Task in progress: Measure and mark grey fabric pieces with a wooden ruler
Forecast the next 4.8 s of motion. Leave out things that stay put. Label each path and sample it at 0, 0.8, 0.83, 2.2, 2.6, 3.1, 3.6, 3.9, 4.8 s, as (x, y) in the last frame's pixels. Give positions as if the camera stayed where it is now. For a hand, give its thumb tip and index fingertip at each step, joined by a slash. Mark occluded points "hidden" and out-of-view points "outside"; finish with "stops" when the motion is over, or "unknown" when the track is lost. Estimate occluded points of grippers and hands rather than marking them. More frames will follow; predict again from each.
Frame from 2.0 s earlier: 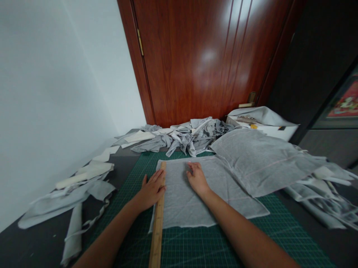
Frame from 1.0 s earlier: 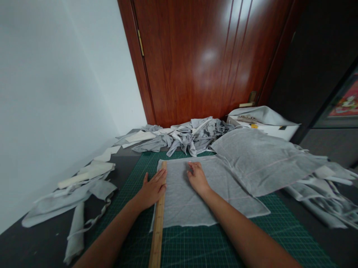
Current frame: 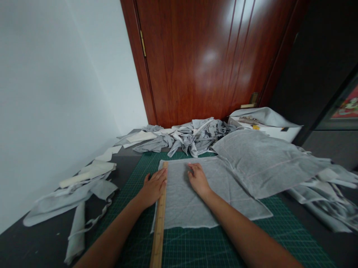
pink tailor's chalk: (190, 168) (173, 161) (173, 161) (169, 164) (169, 167) (169, 173) (167, 182) (167, 188) (169, 175)
right hand: (190, 172)/(185, 165) (174, 162)/(171, 160) (173, 162)/(172, 160) (171, 164)/(169, 164) (170, 167)/(169, 168) (169, 173)/(168, 174) (168, 181)/(166, 183) (168, 187)/(165, 189) (171, 177)/(167, 177)

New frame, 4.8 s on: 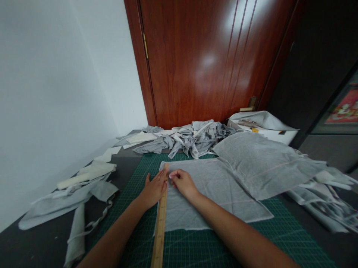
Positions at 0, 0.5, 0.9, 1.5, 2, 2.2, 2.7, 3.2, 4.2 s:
pink tailor's chalk: (171, 176) (172, 179) (172, 178) (172, 178) (173, 179) (172, 178) (171, 177) (170, 178) (170, 184)

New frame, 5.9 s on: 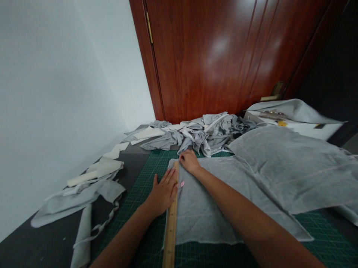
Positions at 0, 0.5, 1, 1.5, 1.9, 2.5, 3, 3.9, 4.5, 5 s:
wooden ruler: (172, 214) (172, 217) (171, 219) (171, 220) (171, 221) (171, 222) (172, 221) (172, 226) stops
right hand: (181, 158)/(180, 159) (184, 171)/(181, 168) (187, 187)/(188, 179) (184, 184)/(183, 184) (186, 182)/(185, 183) (186, 182)/(185, 184) (186, 182)/(182, 184) (183, 182)/(179, 182) (182, 183)/(178, 183) (182, 186)/(177, 186)

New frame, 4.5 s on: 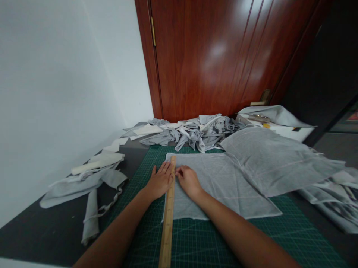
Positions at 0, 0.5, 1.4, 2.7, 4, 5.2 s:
pink tailor's chalk: (176, 173) (176, 176) (176, 182) (176, 193) (175, 194) (178, 190)
right hand: (178, 173)/(175, 174) (178, 176)/(174, 176) (178, 182)/(174, 183) (178, 194)/(172, 194) (178, 195)/(172, 195) (179, 190)/(175, 192)

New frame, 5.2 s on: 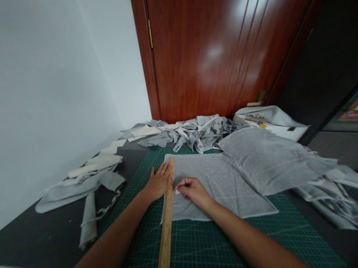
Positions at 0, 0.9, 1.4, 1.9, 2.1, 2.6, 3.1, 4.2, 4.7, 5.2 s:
pink tailor's chalk: (177, 191) (175, 192) (175, 187) (174, 197) (174, 201) (175, 194) (178, 172) (178, 157) stops
right hand: (178, 192)/(174, 193) (176, 191)/(173, 192) (177, 188)/(173, 189) (176, 198)/(172, 198) (175, 201)/(173, 200) (177, 193)/(174, 195) (178, 172)/(177, 172) (179, 158)/(176, 158) stops

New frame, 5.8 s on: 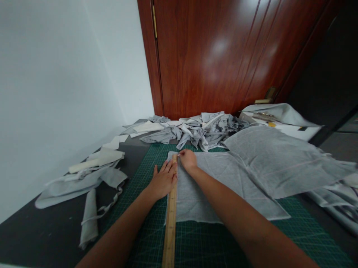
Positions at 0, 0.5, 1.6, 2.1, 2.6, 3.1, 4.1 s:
pink tailor's chalk: (179, 155) (179, 158) (185, 156) (181, 156) (179, 155) (178, 155) (178, 163)
right hand: (180, 155)/(179, 155) (180, 158)/(178, 158) (186, 157)/(186, 158) (182, 157)/(180, 157) (181, 156)/(178, 154) (181, 155)/(178, 155) (180, 164)/(177, 164)

